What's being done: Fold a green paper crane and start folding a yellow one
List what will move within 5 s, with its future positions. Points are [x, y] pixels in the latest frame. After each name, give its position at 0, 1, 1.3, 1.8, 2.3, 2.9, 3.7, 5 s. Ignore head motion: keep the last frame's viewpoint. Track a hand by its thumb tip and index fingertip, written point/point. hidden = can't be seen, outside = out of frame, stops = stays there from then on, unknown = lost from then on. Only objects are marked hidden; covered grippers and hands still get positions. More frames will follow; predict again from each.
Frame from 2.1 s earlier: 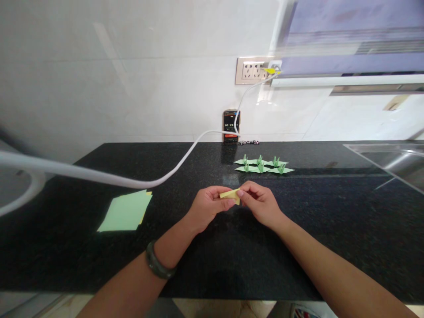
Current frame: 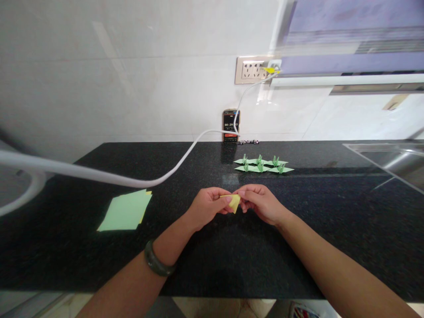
yellow folded origami paper: [234, 202] [234, 201] [231, 194] [230, 195] [231, 196] [231, 194] [228, 194] [233, 200]
left hand: [233, 198]/[235, 198] [231, 197]/[234, 196] [227, 193]/[231, 190] [228, 193]/[233, 195] [229, 194]/[234, 194] [231, 199]/[232, 191] [233, 199]/[233, 190] [227, 191]/[235, 198]
right hand: [240, 193]/[233, 196] [240, 192]/[233, 195] [237, 198]/[232, 196] [239, 193]/[237, 200] [240, 193]/[238, 200] [240, 195]/[236, 194] [236, 203]/[226, 201] [235, 203]/[228, 202]

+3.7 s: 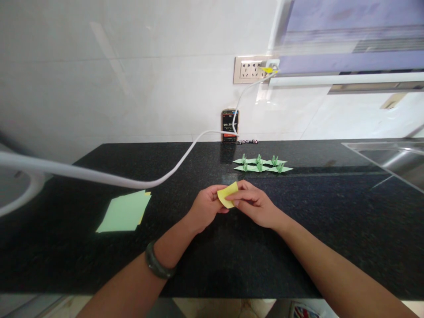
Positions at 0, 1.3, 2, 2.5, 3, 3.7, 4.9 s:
yellow folded origami paper: [227, 194] [232, 199] [234, 204] [232, 198] [230, 201] [229, 199] [228, 186]
left hand: [232, 199]/[232, 190] [226, 191]/[234, 197] [232, 197]/[235, 198] [229, 195]/[229, 198] [230, 196]/[234, 198] [230, 196]/[232, 193] [224, 190]/[223, 183]
right hand: [235, 203]/[225, 201] [234, 203]/[227, 202] [239, 190]/[242, 181] [237, 191]/[236, 184] [234, 197]/[231, 195] [236, 200]/[227, 198] [234, 196]/[236, 195]

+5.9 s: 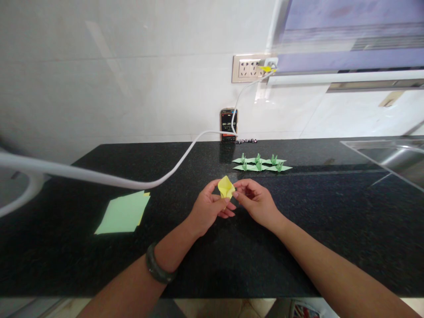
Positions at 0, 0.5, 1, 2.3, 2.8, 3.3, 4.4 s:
yellow folded origami paper: [226, 188] [228, 189] [229, 193] [227, 195] [228, 199] [230, 204] [230, 195]
left hand: [232, 197]/[227, 184] [233, 201]/[230, 190] [235, 207]/[235, 193] [235, 201]/[235, 197] [236, 209]/[239, 197] [237, 215]/[240, 207] [236, 209]/[235, 199]
right hand: [235, 195]/[234, 189] [235, 199]/[232, 194] [236, 197]/[236, 199] [235, 194]/[235, 195] [233, 198]/[231, 201] [236, 195]/[235, 197] [227, 204]/[224, 206]

